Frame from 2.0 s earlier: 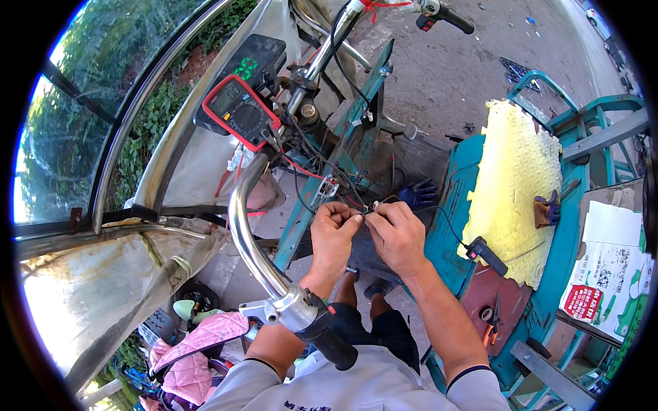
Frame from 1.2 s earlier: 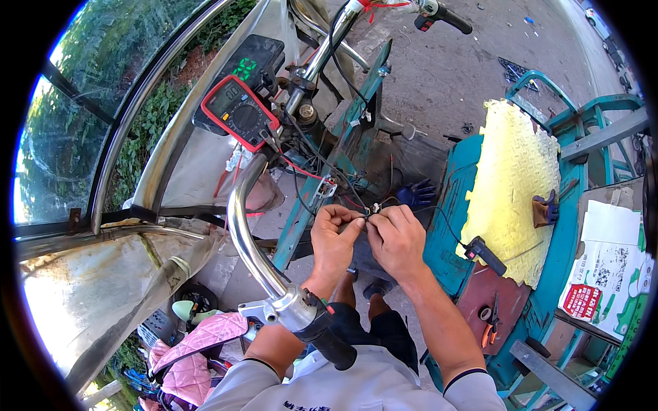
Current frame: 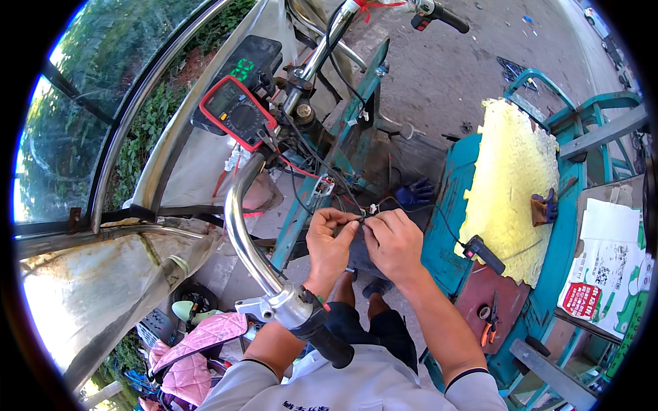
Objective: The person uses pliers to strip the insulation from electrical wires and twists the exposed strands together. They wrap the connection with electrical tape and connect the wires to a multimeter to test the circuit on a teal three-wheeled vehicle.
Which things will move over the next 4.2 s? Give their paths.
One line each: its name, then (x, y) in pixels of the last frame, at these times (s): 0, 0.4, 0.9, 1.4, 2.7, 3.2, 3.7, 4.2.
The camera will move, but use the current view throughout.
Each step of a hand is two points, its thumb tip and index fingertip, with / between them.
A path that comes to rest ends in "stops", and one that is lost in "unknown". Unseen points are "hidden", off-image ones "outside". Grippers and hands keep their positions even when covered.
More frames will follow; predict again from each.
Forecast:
wire bundle with white and blue connectors: (364, 216) (365, 215) (364, 215) (357, 215) (352, 220) (348, 214) (351, 214) (356, 214)
left hand: (354, 224)/(342, 214) (354, 222)/(342, 213) (354, 223)/(342, 214) (349, 225)/(334, 215) (349, 233)/(342, 216) (340, 219)/(329, 209) (343, 222)/(331, 212) (352, 225)/(337, 207)
right hand: (369, 228)/(371, 222) (370, 225)/(371, 226) (366, 221)/(363, 223) (359, 219)/(354, 221) (362, 219)/(365, 216) (357, 221)/(360, 221) (361, 218)/(361, 220) (362, 219)/(359, 223)

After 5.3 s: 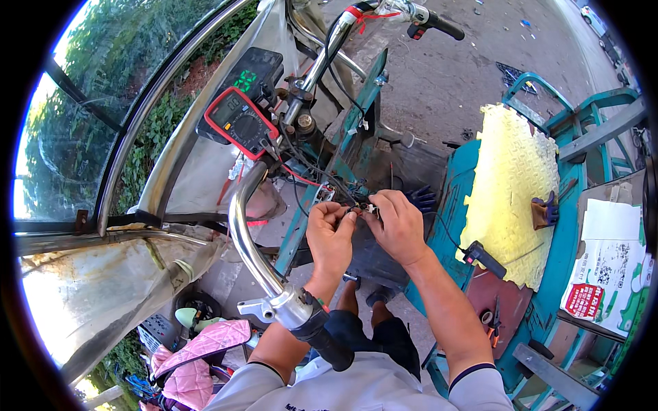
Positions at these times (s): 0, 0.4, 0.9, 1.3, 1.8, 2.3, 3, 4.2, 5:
left hand: (351, 213)/(339, 206) (351, 215)/(338, 208) (354, 223)/(343, 216) (353, 222)/(343, 215) (352, 223)/(342, 216) (353, 222)/(343, 216) (351, 222)/(341, 216) (349, 223)/(339, 216) (349, 228)/(342, 215)
right hand: (371, 213)/(374, 198) (366, 218)/(366, 211) (364, 228)/(362, 228) (366, 225)/(368, 221) (371, 226)/(375, 219) (371, 224)/(370, 222) (366, 227)/(369, 222) (368, 224)/(365, 227) (370, 237)/(365, 239)

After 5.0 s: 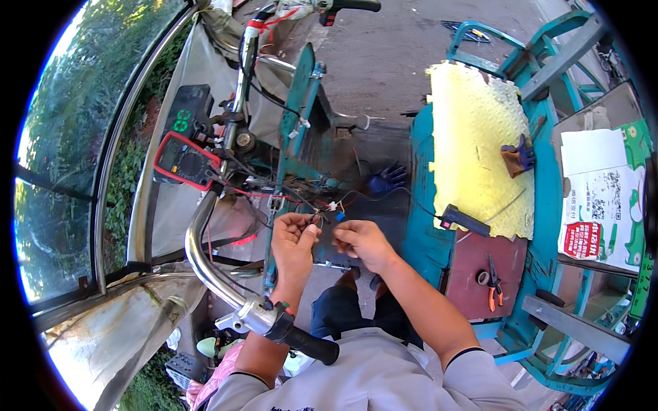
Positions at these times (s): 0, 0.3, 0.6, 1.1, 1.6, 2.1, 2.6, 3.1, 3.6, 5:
wire bundle with white and blue connectors: (325, 213) (324, 222) (326, 223) (344, 222) (347, 209) (350, 201) (352, 200) (356, 202) stops
left hand: (312, 227)/(302, 217) (313, 242)/(307, 228) (317, 242)/(310, 229) (326, 230)/(328, 223) (335, 215)/(329, 204) (337, 206)/(333, 199) (341, 205)/(340, 200) (341, 206)/(341, 201) (345, 205)/(337, 198) (323, 211)/(325, 197)
right hand: (337, 230)/(334, 233) (344, 222)/(345, 222) (341, 213)/(343, 212) (370, 218)/(372, 215) (373, 206)/(370, 203) (371, 207)/(375, 196) (374, 206)/(378, 195) (376, 206)/(385, 201) (370, 205)/(366, 202) (376, 201)/(369, 202)

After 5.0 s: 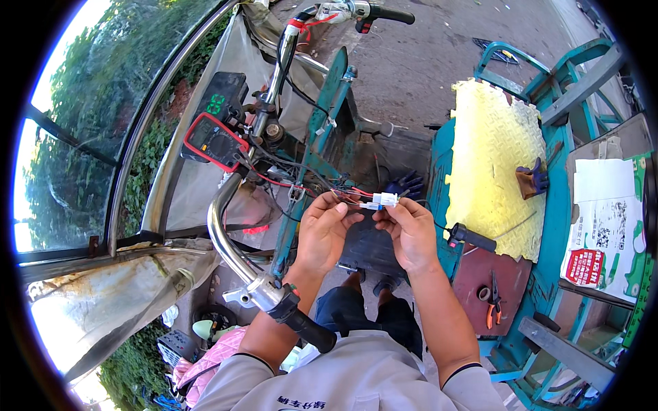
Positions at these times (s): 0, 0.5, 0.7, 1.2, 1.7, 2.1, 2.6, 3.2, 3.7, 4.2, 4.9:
black throttle grip with red button: (472, 238) (472, 238) (472, 238) (468, 242) (457, 287) (420, 333) (381, 378) (369, 397) (399, 401) (388, 405) outside
wire bundle with white and blue connectors: (376, 200) (366, 210) (373, 202) (373, 205) (364, 211) (339, 230) (332, 234) (342, 219) (345, 221) (334, 218) (330, 225)
left hand: (341, 206)/(344, 193) (386, 233)/(386, 198) (397, 233)/(405, 206) (395, 216)/(408, 209) (390, 226)/(400, 214) (359, 244)/(365, 229) (346, 247)/(355, 238) (336, 224)/(338, 213) (332, 220)/(337, 215) (324, 220)/(327, 214) (311, 224)/(320, 218)
right hand: (391, 203)/(385, 203) (385, 213)/(379, 215) (437, 229)/(440, 217) (470, 250)/(476, 232) (442, 296)/(459, 278) (412, 326)/(414, 323) (392, 352)/(382, 351) (366, 371)/(371, 365) (371, 375)/(398, 356) (371, 373)/(390, 360) (369, 385)/(396, 377)

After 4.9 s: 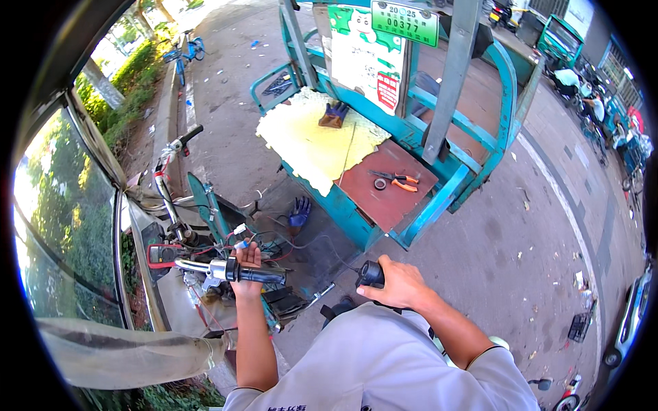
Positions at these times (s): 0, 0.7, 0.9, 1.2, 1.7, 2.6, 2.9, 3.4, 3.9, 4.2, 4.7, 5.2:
black throttle grip with red button: (372, 275) (353, 265) (336, 259) (332, 261) (329, 256) (352, 261) (355, 258) (355, 256) (350, 263) (342, 269) (329, 268) (331, 270)
wire bundle with white and blue connectors: (242, 240) (235, 250) (256, 246) stops
left hand: (236, 252)/(238, 246) (219, 255)/(225, 248) (251, 256)/(263, 251) (316, 261)/(329, 246) (314, 257)/(327, 244) (324, 254)/(335, 236) (332, 255)/(337, 239) (340, 257)/(338, 238) (334, 259)/(337, 243) (320, 254)/(338, 253) (309, 252)/(328, 248) (310, 254)/(325, 256)
right hand: (362, 290)/(383, 272) (362, 278)/(364, 263) (341, 275)/(343, 268) (333, 278)/(331, 274) (331, 273)/(331, 256) (355, 277)/(347, 263) (353, 274)/(351, 257) (354, 275)/(364, 252) (359, 277)/(362, 255) (354, 278)/(350, 263) (349, 268)/(347, 258) (349, 266)/(347, 255)

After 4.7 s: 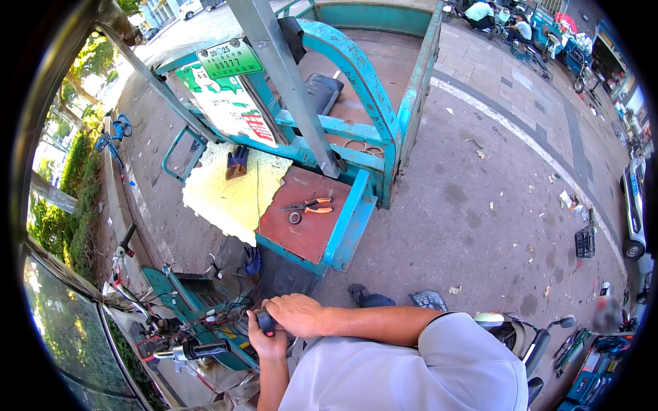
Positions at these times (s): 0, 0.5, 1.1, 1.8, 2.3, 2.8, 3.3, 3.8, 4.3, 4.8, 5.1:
black throttle grip with red button: (266, 322) (267, 324) (280, 317) (279, 312) (273, 312) (274, 311) (264, 313) (270, 306) (268, 302) (264, 292) (255, 278)
left hand: (247, 312)/(262, 302) (248, 313)/(260, 312) (258, 311)/(270, 309) (254, 306)/(267, 304) (251, 307)/(262, 304) (252, 306)/(262, 305) (246, 304)/(258, 296) (251, 298)/(263, 290) (248, 301)/(257, 297) (243, 295)/(253, 290) (241, 290)/(249, 279)
right hand: (281, 318)/(276, 309) (279, 318)/(274, 308) (290, 324)/(286, 308) (291, 319)/(280, 304) (288, 314)/(275, 301) (290, 311)/(275, 297) (279, 307)/(268, 293) (287, 297)/(273, 287) (283, 302)/(267, 288) (273, 294)/(260, 280) (263, 277)/(249, 267)

